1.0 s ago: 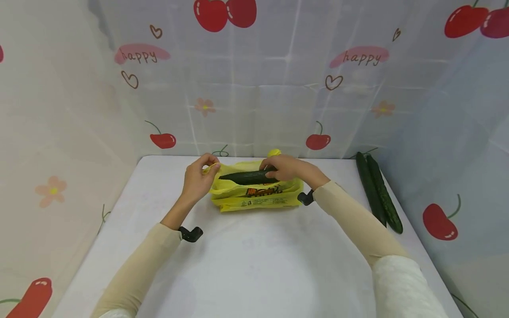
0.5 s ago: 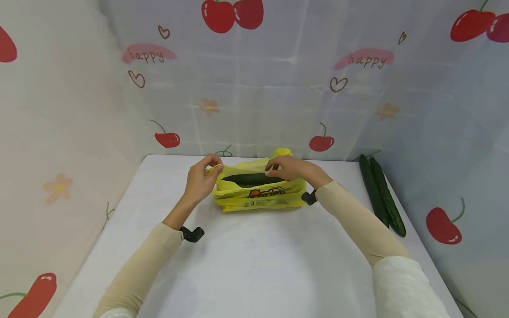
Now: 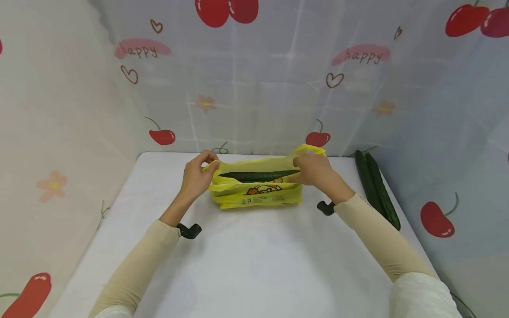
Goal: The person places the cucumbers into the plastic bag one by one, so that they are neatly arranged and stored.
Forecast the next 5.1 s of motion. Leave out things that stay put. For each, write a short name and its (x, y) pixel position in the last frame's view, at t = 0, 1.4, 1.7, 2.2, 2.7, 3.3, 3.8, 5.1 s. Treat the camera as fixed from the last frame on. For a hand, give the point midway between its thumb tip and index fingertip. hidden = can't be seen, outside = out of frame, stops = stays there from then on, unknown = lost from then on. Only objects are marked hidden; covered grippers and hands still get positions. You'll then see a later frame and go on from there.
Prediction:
long green cucumber: (369, 186) (363, 186) (358, 185) (359, 158) (331, 146) (286, 155) (272, 160) (257, 170)
right hand: (294, 175) (370, 198) (366, 191) (374, 176) (357, 161) (301, 152) (279, 157) (270, 165)

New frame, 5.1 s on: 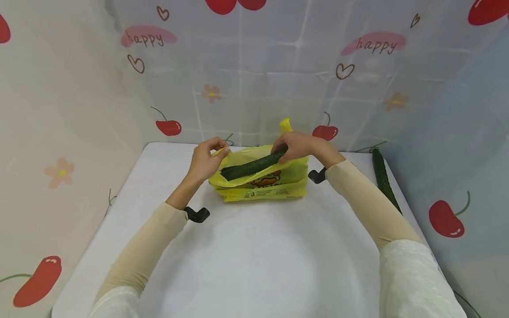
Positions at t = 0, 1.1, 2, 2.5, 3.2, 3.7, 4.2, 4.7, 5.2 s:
bumpy green cucumber: (385, 186) (385, 186) (385, 186) (385, 186) (385, 186) (382, 182) (382, 179) (373, 160) (346, 129)
left hand: (231, 149) (231, 152) (224, 150) (224, 152) (222, 152) stops
right hand: (276, 159) (277, 171) (316, 164) (311, 152) (368, 167) (388, 185) (390, 183) (382, 170) (361, 146)

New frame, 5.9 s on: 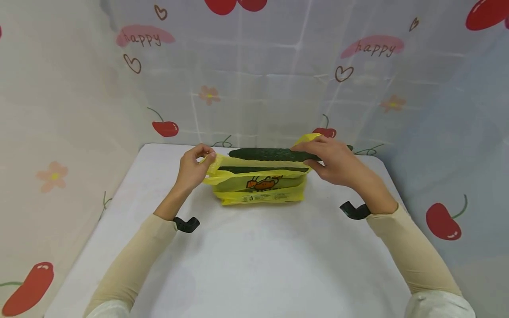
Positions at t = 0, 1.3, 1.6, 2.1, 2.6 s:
bumpy green cucumber: (278, 155) (258, 163) stops
right hand: (302, 158) (277, 161) (289, 167) (300, 173) (309, 165)

